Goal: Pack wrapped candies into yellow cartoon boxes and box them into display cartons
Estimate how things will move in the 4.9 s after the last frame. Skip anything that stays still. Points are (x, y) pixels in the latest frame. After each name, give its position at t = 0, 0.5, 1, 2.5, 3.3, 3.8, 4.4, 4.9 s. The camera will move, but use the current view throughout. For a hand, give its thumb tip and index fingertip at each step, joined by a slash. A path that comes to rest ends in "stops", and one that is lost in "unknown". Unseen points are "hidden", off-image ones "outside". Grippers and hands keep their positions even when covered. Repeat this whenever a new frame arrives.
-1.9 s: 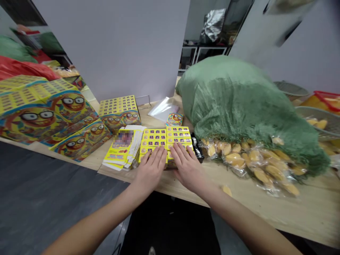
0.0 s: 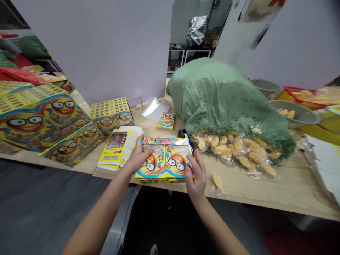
clear plastic wrapping bag: hidden hidden hidden (151, 109) (131, 29) (151, 131) (114, 222) (132, 226)
left hand: (151, 144)/(143, 134) (148, 119)/(148, 121) (157, 113)/(155, 112) (146, 100)/(144, 100) (112, 15)/(115, 23) (114, 129)/(115, 138) (49, 247)/(69, 232) (129, 201)/(135, 193)
right hand: (188, 169)/(189, 155) (207, 149)/(204, 143) (198, 135)/(192, 130) (161, 119)/(160, 110) (158, 102)/(157, 94) (179, 151)/(174, 150) (151, 216)/(155, 191) (133, 199)/(127, 194)

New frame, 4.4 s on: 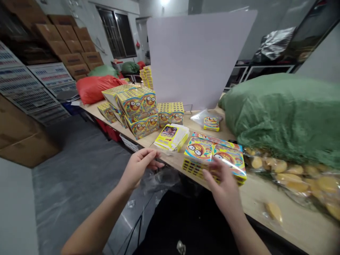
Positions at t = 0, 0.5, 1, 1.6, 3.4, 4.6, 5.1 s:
clear plastic wrapping bag: (183, 161) (192, 172) (195, 171) (194, 170) (120, 160) (193, 176) (201, 182)
left hand: (159, 151)/(159, 155) (191, 158)/(194, 157) (195, 159)/(201, 159) (191, 158)/(196, 157) (95, 163)/(94, 163) (183, 163)/(190, 144) (198, 141)/(193, 141)
right hand: (208, 172)/(211, 161) (195, 156)/(191, 152) (200, 155)/(195, 158) (197, 155)/(194, 157) (151, 195)/(148, 177) (217, 151)/(210, 155) (230, 169)/(226, 160)

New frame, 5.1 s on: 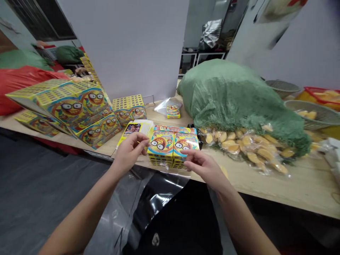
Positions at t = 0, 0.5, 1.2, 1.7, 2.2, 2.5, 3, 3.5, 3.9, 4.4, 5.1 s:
clear plastic wrapping bag: (159, 186) (167, 171) (160, 166) (176, 156) (174, 142) (174, 140) (175, 141) (175, 141) (175, 142) (174, 142) (173, 146)
left hand: (151, 142)/(148, 142) (156, 139)/(151, 134) (133, 129)/(126, 127) (158, 143)/(150, 140) (163, 125)/(157, 127) (161, 122)/(155, 125) (161, 122)/(156, 124) (161, 123)/(156, 124) (161, 124)/(156, 125) (167, 121)/(162, 118) (164, 127)/(158, 124)
right hand: (184, 161)/(181, 152) (195, 149)/(192, 149) (189, 128)/(187, 123) (204, 145)/(201, 137) (196, 128)/(195, 129) (194, 125)/(196, 124) (193, 125)/(195, 124) (194, 126)/(195, 123) (193, 126)/(195, 123) (186, 128)/(182, 121) (190, 128)/(189, 128)

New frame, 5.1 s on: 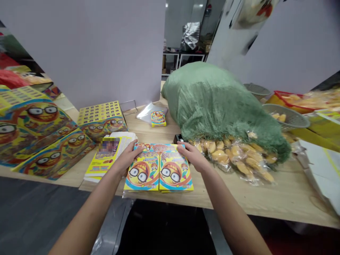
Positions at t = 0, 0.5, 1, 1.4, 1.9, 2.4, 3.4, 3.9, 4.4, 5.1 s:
yellow cartoon display carton filled with boxes: (159, 168) (163, 169) (164, 167) (164, 178) (159, 170) (159, 170) (161, 184) (159, 187) (159, 185) (159, 185)
clear plastic wrapping bag: (158, 170) (162, 173) (163, 171) (163, 181) (159, 173) (158, 173) (161, 185) (154, 179) (151, 175) (150, 176)
left hand: (145, 147)/(139, 141) (143, 192)/(139, 178) unknown
right hand: (177, 146)/(177, 142) (182, 198)/(190, 169) (176, 192)/(182, 171) (182, 190)/(184, 178) (193, 158)/(180, 149) (187, 187)/(189, 166) (177, 169)/(180, 152) (157, 152)/(155, 153) (130, 147)/(130, 146) (135, 143)/(136, 149)

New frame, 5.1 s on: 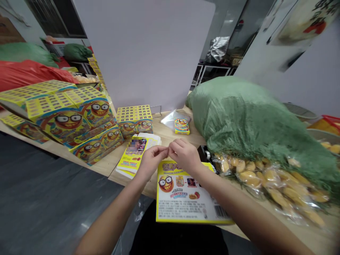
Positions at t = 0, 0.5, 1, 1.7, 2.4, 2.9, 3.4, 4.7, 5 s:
yellow cartoon display carton filled with boxes: (191, 193) (191, 193) (191, 193) (189, 180) (195, 185) (209, 192) (214, 191) stops
clear plastic wrapping bag: (186, 182) (188, 183) (191, 188) (191, 185) (198, 185) (216, 195) (221, 200) (223, 200) (226, 200)
thin adhesive backing strip: (169, 148) (199, 139) hidden hidden hidden hidden hidden hidden hidden
left hand: (169, 151)/(170, 152) (165, 149)/(164, 151) (164, 158)/(164, 160) (187, 216)/(192, 216) (194, 160)/(196, 169) (222, 200)/(214, 195) (205, 195)/(196, 187) (194, 181)/(188, 180) (199, 185)/(192, 184)
right hand: (172, 147)/(171, 153) (219, 124)/(218, 130) outside (207, 179)/(203, 189) (213, 191)/(212, 196) (241, 208)/(227, 197) (257, 218)/(254, 220) (266, 212)/(264, 213) (278, 214)/(274, 214)

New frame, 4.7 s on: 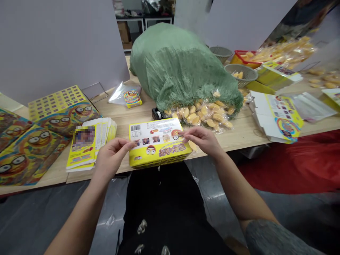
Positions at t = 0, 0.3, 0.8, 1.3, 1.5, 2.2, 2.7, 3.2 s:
left hand: (133, 143)/(132, 144) (137, 143)/(136, 146) (136, 139)/(135, 140) (135, 141)/(135, 141) (135, 141)/(135, 140) (135, 142)/(136, 142) (136, 143)/(136, 142) (154, 166)/(145, 142)
right hand: (184, 137)/(186, 139) (190, 134)/(191, 136) (184, 129)/(184, 132) (183, 130)/(183, 132) (183, 130)/(182, 132) (180, 130)/(182, 132) (179, 130)/(183, 128) (170, 153)/(164, 137)

